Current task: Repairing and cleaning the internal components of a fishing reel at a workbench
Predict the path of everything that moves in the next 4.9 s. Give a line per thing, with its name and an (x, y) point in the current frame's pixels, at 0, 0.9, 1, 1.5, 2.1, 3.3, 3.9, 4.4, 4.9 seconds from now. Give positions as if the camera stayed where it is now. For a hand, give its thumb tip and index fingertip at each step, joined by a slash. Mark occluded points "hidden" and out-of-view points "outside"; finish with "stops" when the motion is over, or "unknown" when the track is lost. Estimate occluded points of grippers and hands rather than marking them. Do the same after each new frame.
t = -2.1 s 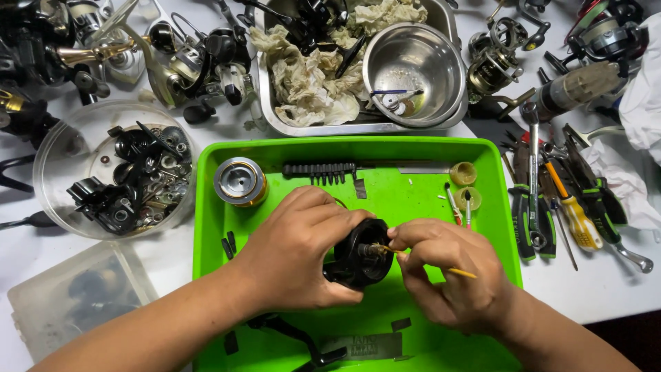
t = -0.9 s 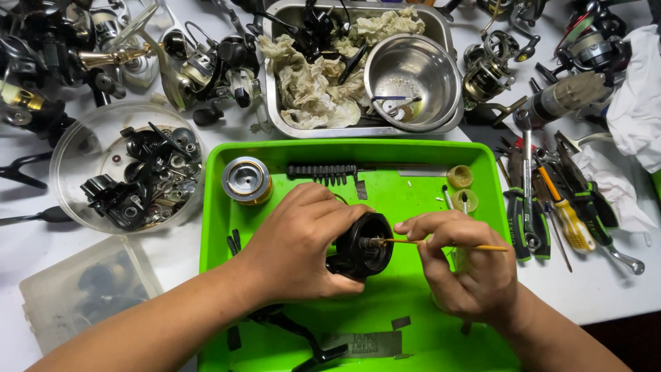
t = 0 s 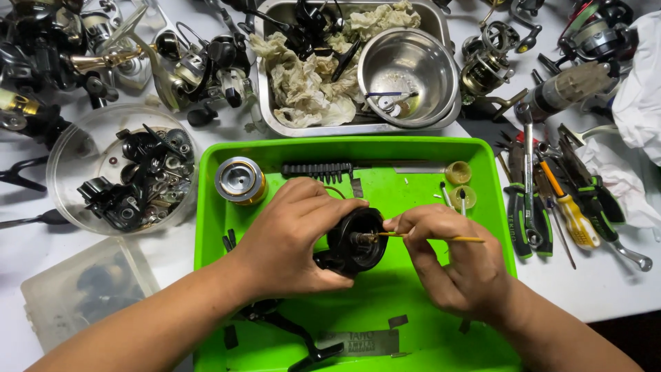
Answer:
black fishing reel rotor with gold bail: (356, 242) (347, 244) (351, 242) (353, 243) (349, 263) (347, 270) stops
thin yellow-handled brush: (426, 237) (442, 281) (442, 279) (441, 257) (410, 256) (392, 274) (389, 260) (391, 263) (387, 269)
left hand: (353, 274)/(362, 204) (351, 294)/(365, 213) (352, 290)/(370, 209) (336, 271)/(368, 194) (332, 294)/(369, 219) (332, 302)/(365, 225) (331, 303)/(364, 225) stops
right hand: (412, 245)/(412, 241) (426, 283)/(427, 284) (426, 283)/(427, 284) (419, 261)/(425, 260) (389, 263)/(399, 258) (377, 278)/(366, 273) (377, 268)/(383, 263) (376, 273)/(380, 270) (379, 282)/(375, 274)

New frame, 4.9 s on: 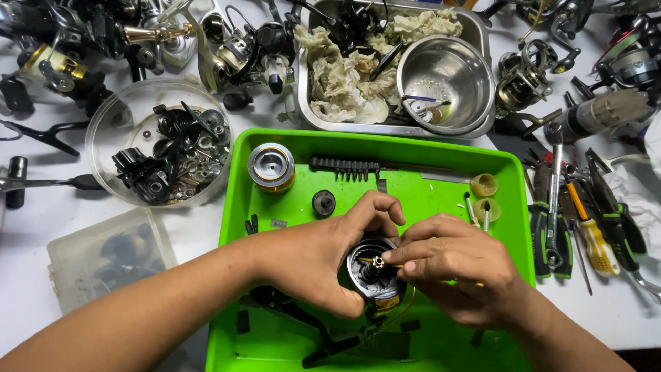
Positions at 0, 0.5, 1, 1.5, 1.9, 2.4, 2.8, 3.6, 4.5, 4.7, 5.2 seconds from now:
black fishing reel rotor with gold bail: (375, 270) (376, 272) (377, 267) (377, 274) (373, 265) (373, 270) (370, 258) (372, 261) (372, 252) stops
thin yellow-handled brush: (419, 270) (425, 271) (436, 266) (427, 270) (425, 269) (422, 271) (418, 258) (415, 256) (418, 246) (421, 248) (426, 248)
left hand: (358, 303)/(398, 226) (357, 306)/(398, 234) (358, 303)/(398, 220) (359, 308)/(402, 236) (355, 299)/(395, 220) (351, 302)/(393, 229) (354, 291)/(389, 215) (358, 291)/(389, 218) (367, 281)/(389, 202) (369, 286)/(388, 203) (370, 280)/(386, 195)
right hand: (410, 282)/(406, 274) (403, 280)/(417, 276) (414, 274)/(430, 270) (409, 277)/(418, 274) (412, 278)/(415, 271) (399, 277)/(406, 274) (399, 265)/(402, 257) (398, 264)/(405, 258) (405, 255)/(410, 249) (406, 253)/(416, 250) (408, 251)/(419, 248)

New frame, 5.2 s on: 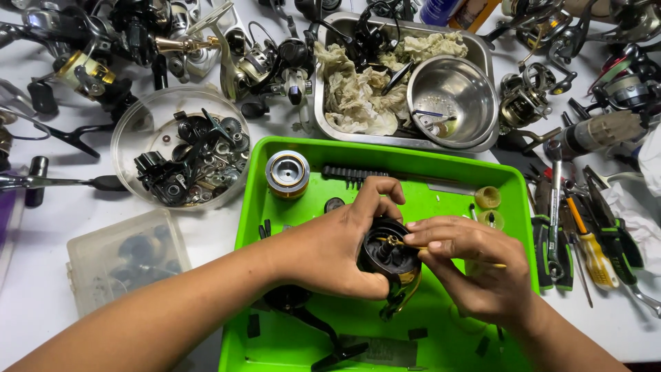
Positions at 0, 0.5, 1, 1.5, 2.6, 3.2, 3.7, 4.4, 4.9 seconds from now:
left hand: (384, 285)/(400, 202) (387, 280)/(398, 200) (389, 279)/(396, 199) (390, 281)/(395, 197) (389, 275)/(390, 193) stops

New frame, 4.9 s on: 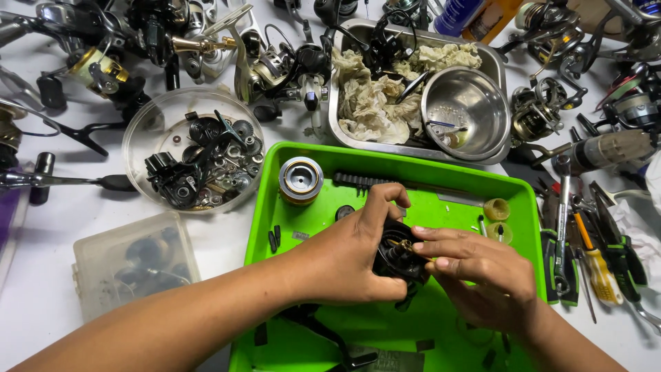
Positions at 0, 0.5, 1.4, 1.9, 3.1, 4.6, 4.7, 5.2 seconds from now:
black fishing reel rotor with gold bail: (401, 257) (402, 254) (400, 253) (398, 252) (396, 245) stops
left hand: (403, 288)/(404, 206) (405, 284)/(403, 203) (402, 281)/(404, 208) (401, 280)/(402, 205) (400, 276)/(416, 224) (410, 278)/(411, 224) stops

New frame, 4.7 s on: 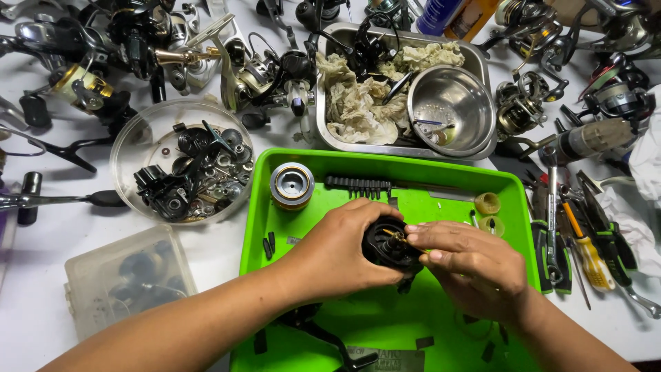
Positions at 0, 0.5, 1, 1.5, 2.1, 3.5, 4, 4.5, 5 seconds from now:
left hand: (404, 275)/(402, 220) (404, 273)/(403, 220) (403, 275)/(394, 217) (402, 275)/(396, 220) (407, 277)/(398, 221) (405, 272)/(391, 217) (405, 271)/(390, 218) (410, 267)/(388, 216) (412, 273)/(394, 214)

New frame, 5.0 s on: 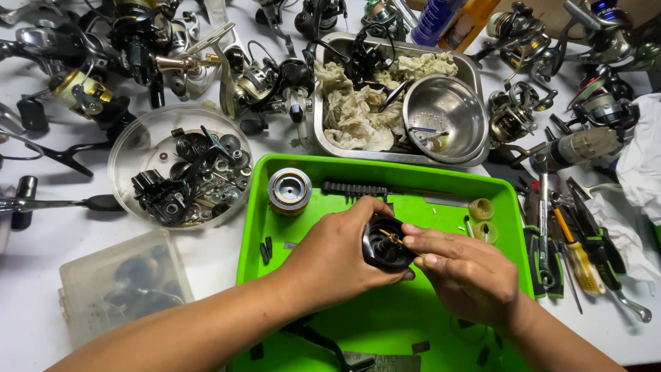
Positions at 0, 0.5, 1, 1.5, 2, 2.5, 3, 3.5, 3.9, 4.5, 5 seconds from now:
right hand: (420, 267)/(425, 263) (432, 267)/(433, 261) (427, 265)/(430, 265) (430, 269)/(428, 264) (432, 268)/(427, 263) (431, 264)/(436, 261) (422, 263)/(425, 263) (424, 268)/(423, 263) (433, 271)/(425, 263) (426, 263)/(428, 262) (424, 270)/(421, 261)

